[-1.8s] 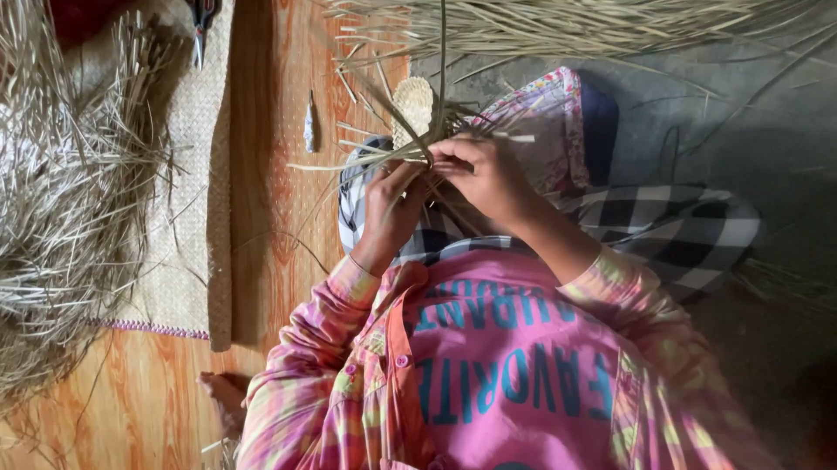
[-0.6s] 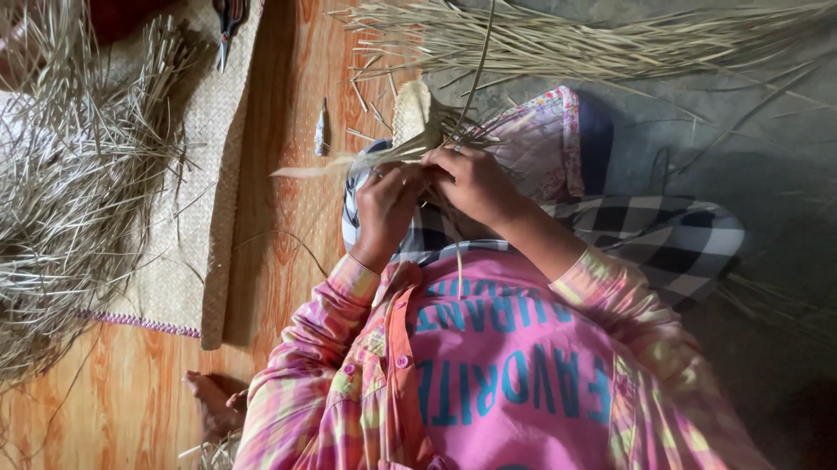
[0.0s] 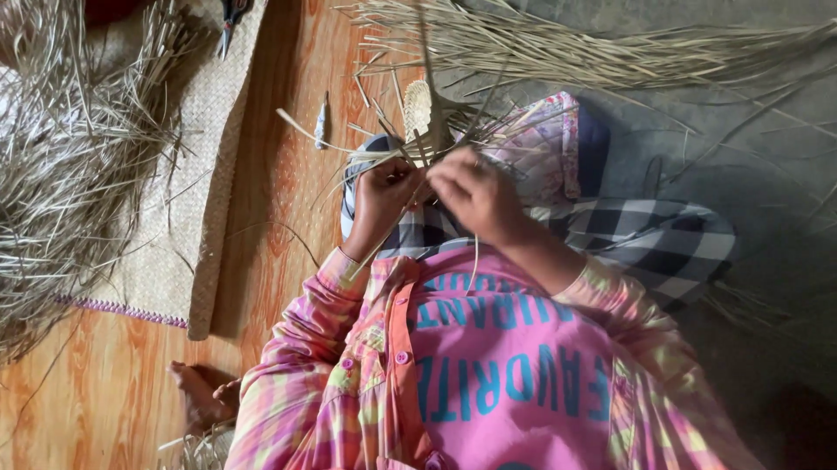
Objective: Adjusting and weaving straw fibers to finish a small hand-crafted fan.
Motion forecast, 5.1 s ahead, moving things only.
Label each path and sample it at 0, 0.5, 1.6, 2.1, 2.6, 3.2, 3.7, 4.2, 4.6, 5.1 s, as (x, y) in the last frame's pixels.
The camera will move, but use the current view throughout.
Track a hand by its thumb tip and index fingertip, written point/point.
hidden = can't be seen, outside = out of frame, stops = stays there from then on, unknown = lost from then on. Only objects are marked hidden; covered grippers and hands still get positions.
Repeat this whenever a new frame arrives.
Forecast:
small woven straw fan: (426, 133) (426, 147) (413, 148) (413, 151) (416, 151) (418, 150) (422, 149) (425, 150) (421, 150) (421, 143)
left hand: (423, 175)/(418, 180) (409, 191)/(419, 186) (419, 197)/(422, 194) (422, 195)/(424, 186) (406, 211)/(423, 208) (417, 197)/(418, 202) (425, 196)/(423, 196) (426, 189)/(425, 196) (423, 192)/(427, 199) (435, 200)/(427, 184)
right hand: (436, 181)/(431, 175) (435, 192)/(439, 187) (439, 182)/(439, 173) (432, 190)/(424, 190) (432, 189)/(430, 187) (429, 190)/(421, 186) (458, 177)/(458, 175) (444, 198)/(439, 198) (445, 204)/(440, 198) (440, 182)/(432, 183)

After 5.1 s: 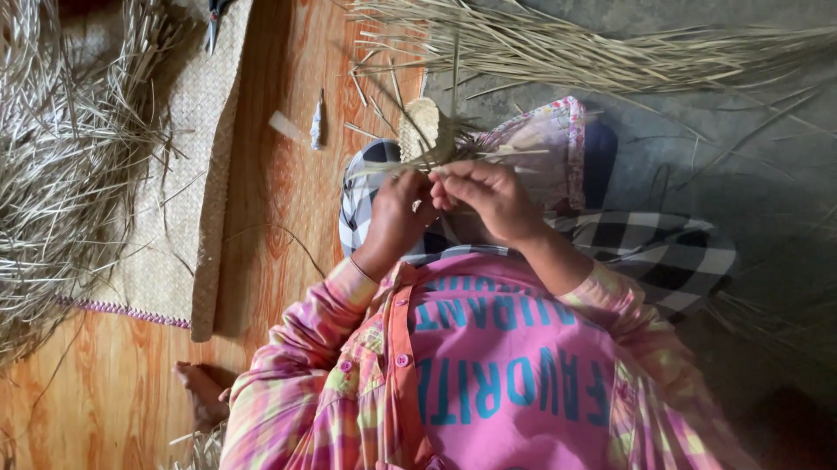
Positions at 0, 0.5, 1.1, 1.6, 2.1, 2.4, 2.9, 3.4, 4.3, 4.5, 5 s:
left hand: (438, 199)/(430, 182) (430, 191)/(429, 186) (425, 188)/(423, 178) (412, 181)/(409, 179) (432, 179)/(423, 179) (432, 173)/(426, 185) (412, 172)/(410, 168) (411, 177)/(417, 165) (414, 189)/(416, 193) (412, 185)/(419, 188) (431, 200)/(426, 190)
right hand: (444, 181)/(436, 181) (436, 169)/(435, 151) (430, 180)/(430, 175) (442, 190)/(442, 186) (452, 167)/(441, 171) (439, 164)/(439, 159) (430, 191)/(429, 188) (417, 168)/(413, 159) (404, 234)/(392, 233) (429, 204)/(442, 208) (436, 182)/(435, 183)

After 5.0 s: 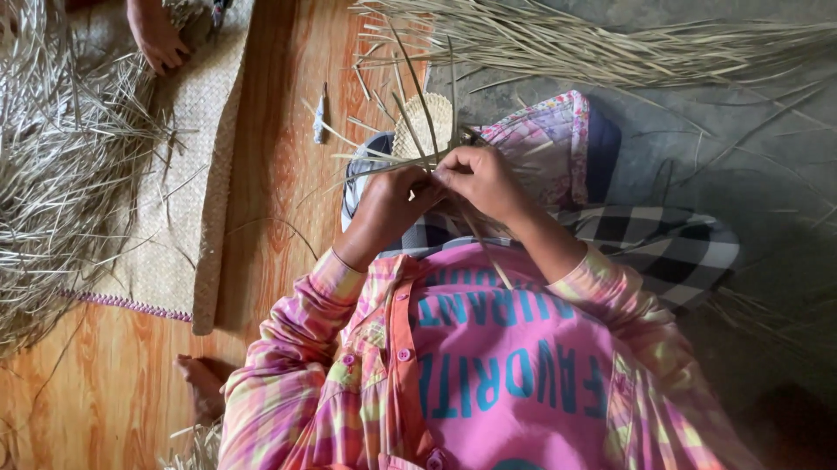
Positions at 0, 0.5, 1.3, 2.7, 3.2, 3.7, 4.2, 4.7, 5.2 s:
small woven straw fan: (425, 138) (421, 136) (412, 136) (418, 136) (421, 137) (413, 131) stops
left hand: (435, 196)/(429, 185) (426, 191)/(424, 186) (396, 201)/(419, 200) (412, 181)/(412, 183) (422, 177)/(421, 177) (414, 167)/(418, 164) (429, 186)/(434, 178) (423, 169)/(425, 165) (421, 172)/(421, 172)
right hand: (440, 177)/(438, 179) (445, 168)/(452, 166) (421, 170)/(422, 173) (446, 167)/(451, 163) (439, 186)/(446, 191) (459, 165)/(450, 160) (437, 170)/(436, 175) (432, 161)/(431, 152) (437, 177)/(442, 180)

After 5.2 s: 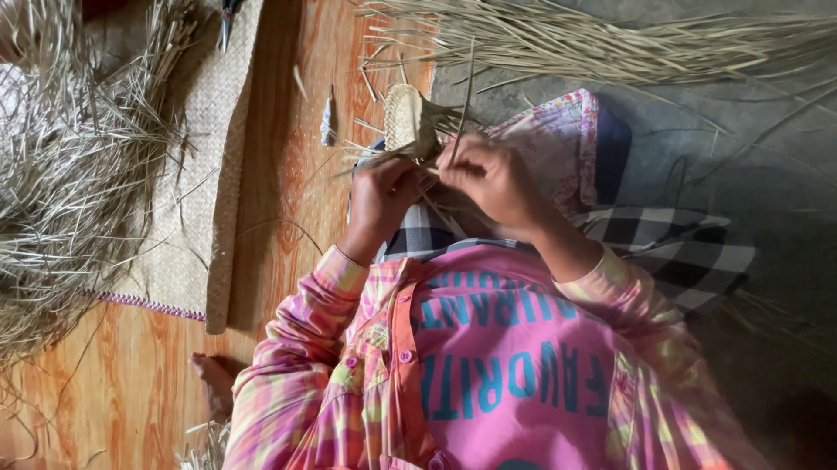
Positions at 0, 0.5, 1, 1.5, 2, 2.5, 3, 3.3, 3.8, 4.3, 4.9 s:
left hand: (420, 171)/(421, 171) (416, 173)/(413, 169) (428, 183)/(428, 178) (430, 178)/(422, 185) (410, 160)/(407, 158) (405, 168)/(410, 176) (401, 161)/(396, 170) (413, 197)/(412, 198) (408, 178)/(410, 181) (434, 190)/(438, 189) (427, 185)/(422, 199)
right hand: (435, 176)/(440, 179) (425, 206)/(428, 206) (439, 177)/(436, 176) (424, 167)/(428, 160) (426, 186)/(425, 189) (415, 166)/(410, 158) (394, 240)/(385, 241) (423, 248)/(391, 237) (426, 174)/(428, 170) (436, 168)/(439, 171) (442, 161)/(445, 159)

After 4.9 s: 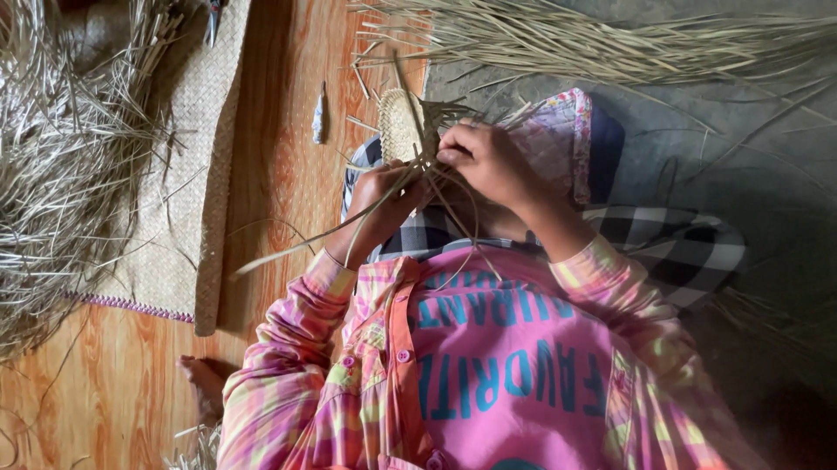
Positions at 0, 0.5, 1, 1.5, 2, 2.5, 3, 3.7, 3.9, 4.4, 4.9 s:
left hand: (424, 180)/(418, 194) (422, 176)/(417, 184) (421, 177)/(422, 184) (416, 179)/(415, 188) (384, 200)/(388, 214) (416, 196)/(404, 200) (419, 188)/(408, 199) (421, 186)/(411, 202) (410, 185)/(406, 199) (417, 177)/(416, 185) (417, 177)/(415, 177)
right hand: (439, 156)/(442, 154) (417, 164)/(422, 165) (421, 195)/(420, 164) (423, 174)/(423, 171) (411, 180)/(417, 176) (418, 173)/(421, 173) (425, 175)/(426, 173) (430, 169)/(433, 169) (426, 194)/(427, 194) (435, 169)/(435, 166) (423, 160)/(430, 170)

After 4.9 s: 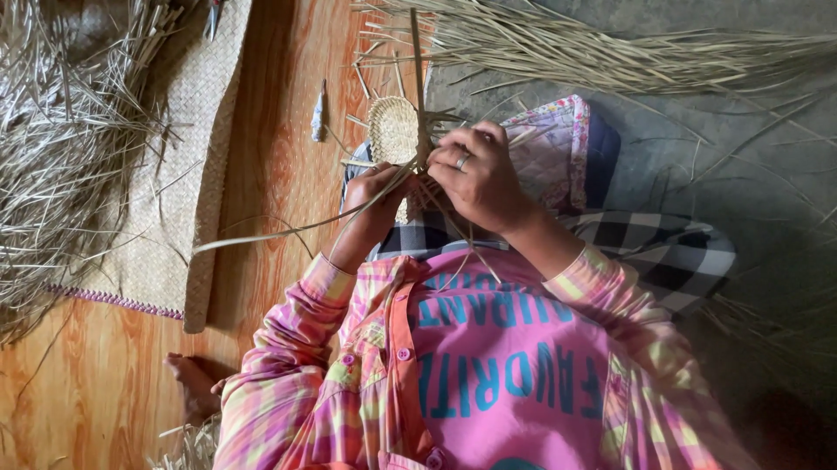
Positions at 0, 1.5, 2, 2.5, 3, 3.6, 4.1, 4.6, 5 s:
small woven straw fan: (403, 149) (409, 146) (413, 143) (415, 138) (419, 138) (414, 135) (413, 128) stops
left hand: (418, 179)/(415, 179) (434, 183)/(429, 191) (432, 182)/(427, 181) (430, 173)/(426, 170) (430, 177)/(429, 176) (438, 161)/(427, 171) (433, 162)/(429, 170) (425, 163)/(425, 162) (430, 165)/(421, 170)
right hand: (425, 163)/(432, 173) (417, 171)/(432, 166) (438, 196)/(436, 195) (443, 191)/(443, 184) (445, 191)/(447, 185) (440, 151)/(438, 144) (418, 147)/(429, 133) (434, 170)/(418, 156) (425, 161)/(423, 165)

